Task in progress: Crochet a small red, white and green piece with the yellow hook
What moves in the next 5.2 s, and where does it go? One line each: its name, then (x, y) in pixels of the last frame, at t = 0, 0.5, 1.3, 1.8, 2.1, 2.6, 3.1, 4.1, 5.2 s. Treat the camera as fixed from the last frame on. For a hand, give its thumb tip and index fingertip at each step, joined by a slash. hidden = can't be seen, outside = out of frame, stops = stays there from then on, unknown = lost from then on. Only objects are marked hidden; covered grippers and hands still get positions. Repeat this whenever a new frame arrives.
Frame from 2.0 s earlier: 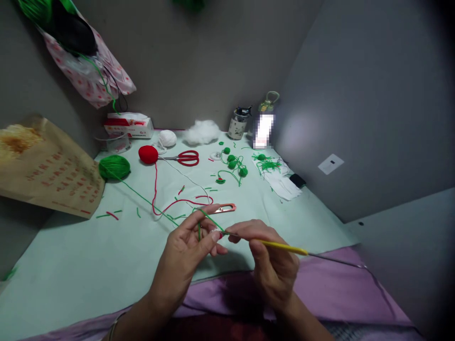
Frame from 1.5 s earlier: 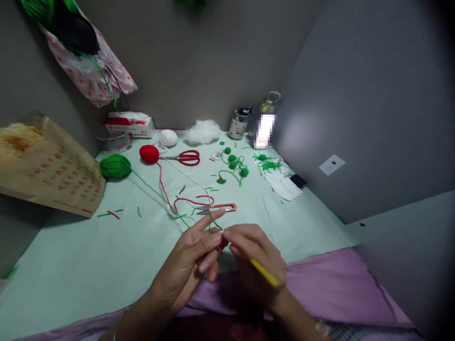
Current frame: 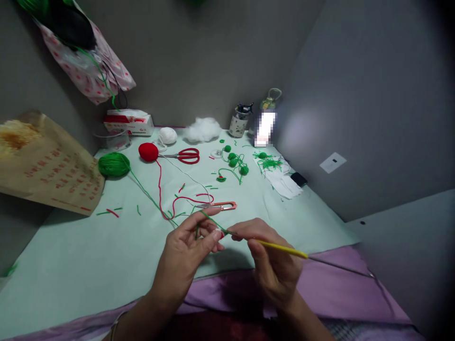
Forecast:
yellow crochet hook: (287, 250) (282, 231) (272, 222) (270, 268) (282, 233) (282, 226) (270, 218) (250, 271) (281, 227)
small red, white and green crochet piece: (221, 233) (219, 232) (226, 234) (217, 234) (218, 230) (215, 226) (222, 233) (216, 237) (221, 233)
left hand: (223, 228)/(221, 210) (223, 225)/(222, 206) (231, 234)/(230, 211) (229, 232)/(221, 209) (223, 224)/(223, 207) (221, 222)/(223, 209) (223, 227)/(223, 210) (230, 234)/(223, 209) (224, 227)/(223, 219)
right hand: (247, 241)/(233, 237) (253, 226)/(238, 228) (246, 220)/(235, 223) (238, 249)/(223, 239) (251, 226)/(238, 228) (251, 222)/(240, 223) (253, 217)/(240, 222) (229, 241)/(218, 235) (257, 224)/(243, 228)

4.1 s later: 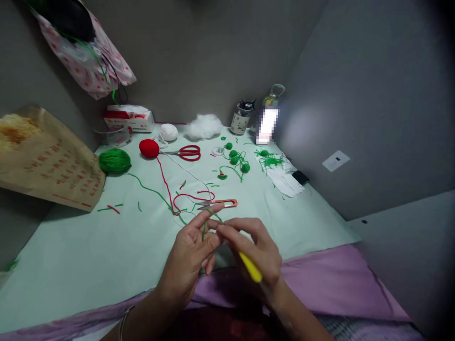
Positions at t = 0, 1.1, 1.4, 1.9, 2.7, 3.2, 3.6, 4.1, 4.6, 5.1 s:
yellow crochet hook: (251, 268) (283, 225) (283, 225) (286, 233) (270, 218) (258, 276) (269, 231) (261, 224) (267, 212) (280, 265)
small red, white and green crochet piece: (217, 234) (222, 231) (223, 231) (223, 232) (227, 233) (221, 235) (224, 230) (224, 228) (222, 233) (221, 232)
left hand: (231, 232)/(224, 206) (225, 224)/(224, 216) (226, 224)/(224, 225) (227, 225)/(225, 226) (231, 227)/(215, 198) (230, 230)/(211, 197) (229, 225)/(216, 197) (226, 220)/(223, 200) (224, 220)/(224, 205) (226, 228)/(220, 205)
right hand: (230, 239)/(219, 232) (258, 222)/(244, 226) (257, 221)/(245, 225) (255, 228)/(242, 230) (254, 215)/(243, 220) (232, 246)/(219, 235) (240, 224)/(229, 225) (238, 218)/(227, 222) (252, 212)/(238, 218) (239, 244)/(223, 234)

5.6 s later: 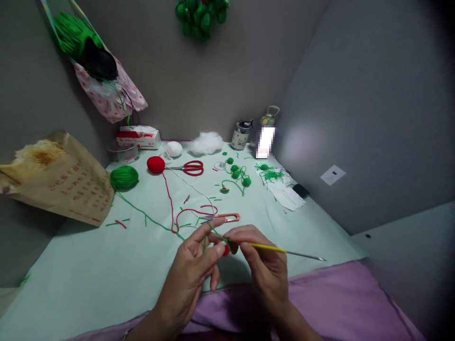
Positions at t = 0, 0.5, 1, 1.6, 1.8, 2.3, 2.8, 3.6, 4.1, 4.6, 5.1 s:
yellow crochet hook: (269, 248) (265, 245) (282, 243) (289, 268) (256, 305) (256, 293) (272, 235) (235, 298) (246, 277) (254, 233) (266, 256)
small red, white and green crochet piece: (225, 248) (227, 249) (226, 252) (221, 249) (222, 252) (219, 244) (229, 247) (200, 245) (202, 247) (214, 248) (208, 247)
left hand: (231, 241)/(227, 220) (228, 240)/(228, 219) (229, 244)/(226, 220) (230, 244)/(223, 218) (233, 247)/(226, 219) (235, 241)/(230, 220) (231, 242)/(230, 223) (213, 242)/(208, 214) (215, 243)/(214, 219) (217, 246)/(218, 223) (214, 243)/(213, 222)
right hand: (242, 242)/(229, 242) (242, 239)/(231, 244) (256, 243)/(242, 245) (252, 258)/(235, 253) (236, 269)/(223, 254) (235, 257)/(225, 246) (248, 231)/(237, 234) (219, 264)/(204, 252) (219, 254)/(206, 245) (231, 231)/(221, 235) (235, 251)/(220, 249)

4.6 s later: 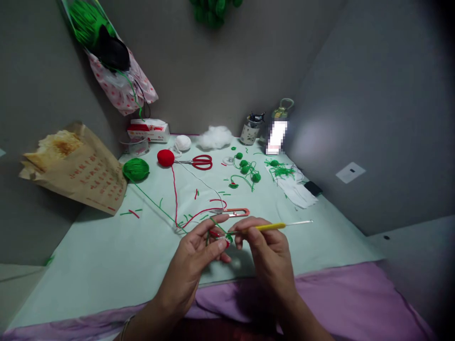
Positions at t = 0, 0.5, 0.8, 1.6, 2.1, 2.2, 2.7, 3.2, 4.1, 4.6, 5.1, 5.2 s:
yellow crochet hook: (269, 227) (284, 250) (292, 256) (286, 249) (282, 241) (279, 234) (261, 224) (259, 223) (270, 224) (292, 236) (294, 263) (293, 237)
small red, white and green crochet piece: (227, 241) (221, 239) (220, 237) (221, 238) (220, 234) (224, 236) (233, 241) (234, 243) (235, 236) (231, 240) stops
left hand: (232, 239)/(230, 216) (228, 236)/(226, 216) (229, 240)/(224, 214) (228, 235)/(228, 215) (226, 230)/(227, 219) (229, 232)/(226, 218) (232, 231)/(233, 215) (231, 232)/(231, 213) (237, 234)/(233, 211) (230, 232)/(229, 214) (230, 230)/(230, 210) (230, 232)/(227, 208)
right hand: (246, 225)/(235, 228) (250, 244)/(235, 241) (252, 248)/(239, 245) (254, 240)/(240, 238) (249, 235)/(238, 230) (249, 229)/(237, 233) (248, 223)/(239, 227) (251, 223)/(242, 228) (255, 221)/(244, 224) (261, 234)/(247, 235) (255, 246)/(240, 239) (259, 233)/(247, 234)

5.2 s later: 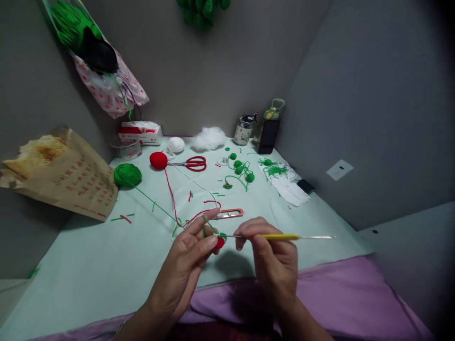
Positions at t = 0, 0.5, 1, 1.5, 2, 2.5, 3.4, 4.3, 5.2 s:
yellow crochet hook: (282, 237) (278, 235) (269, 224) (284, 256) (260, 295) (273, 245) (262, 223) hidden (279, 241)
small red, white and green crochet piece: (220, 241) (211, 237) (230, 246) (221, 242) (219, 243) (226, 248) (225, 244) (203, 233) (213, 250)
left hand: (221, 234)/(218, 210) (215, 228)/(216, 215) (230, 240)/(229, 217) (225, 240)/(221, 218) (227, 241)/(220, 215) (227, 242)/(223, 217) (226, 238)/(226, 218) (207, 236)/(206, 219) (218, 244)/(218, 218)
right hand: (249, 233)/(237, 236) (244, 231)/(232, 229) (255, 223)/(244, 230) (245, 247)/(233, 244) (230, 261)/(216, 246) (243, 240)/(233, 241) (249, 222)/(238, 230) unknown

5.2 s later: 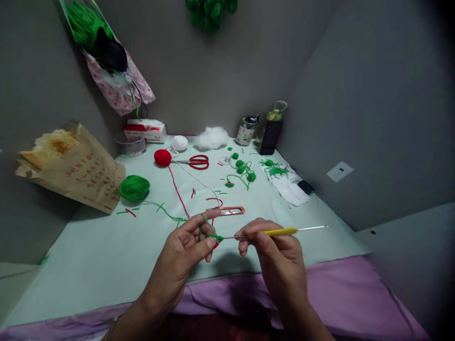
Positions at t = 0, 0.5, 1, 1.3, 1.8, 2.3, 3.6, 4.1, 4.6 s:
yellow crochet hook: (280, 232) (265, 243) (264, 226) (265, 221) (266, 232) (274, 230) (275, 235) (268, 235) (270, 233)
left hand: (223, 235)/(221, 211) (226, 239)/(219, 205) (228, 241)/(219, 207) (224, 247)/(230, 217) (225, 234)/(222, 211) (223, 234)/(223, 221) (223, 229)/(221, 234) (227, 236)/(222, 221) (226, 235)/(219, 230)
right hand: (255, 230)/(243, 232) (237, 240)/(225, 240) (245, 228)/(234, 231) (254, 221)/(245, 230) (242, 230)/(231, 230) (249, 225)/(238, 225) (248, 230)/(237, 235) (243, 230)/(234, 231) (246, 227)/(237, 227)

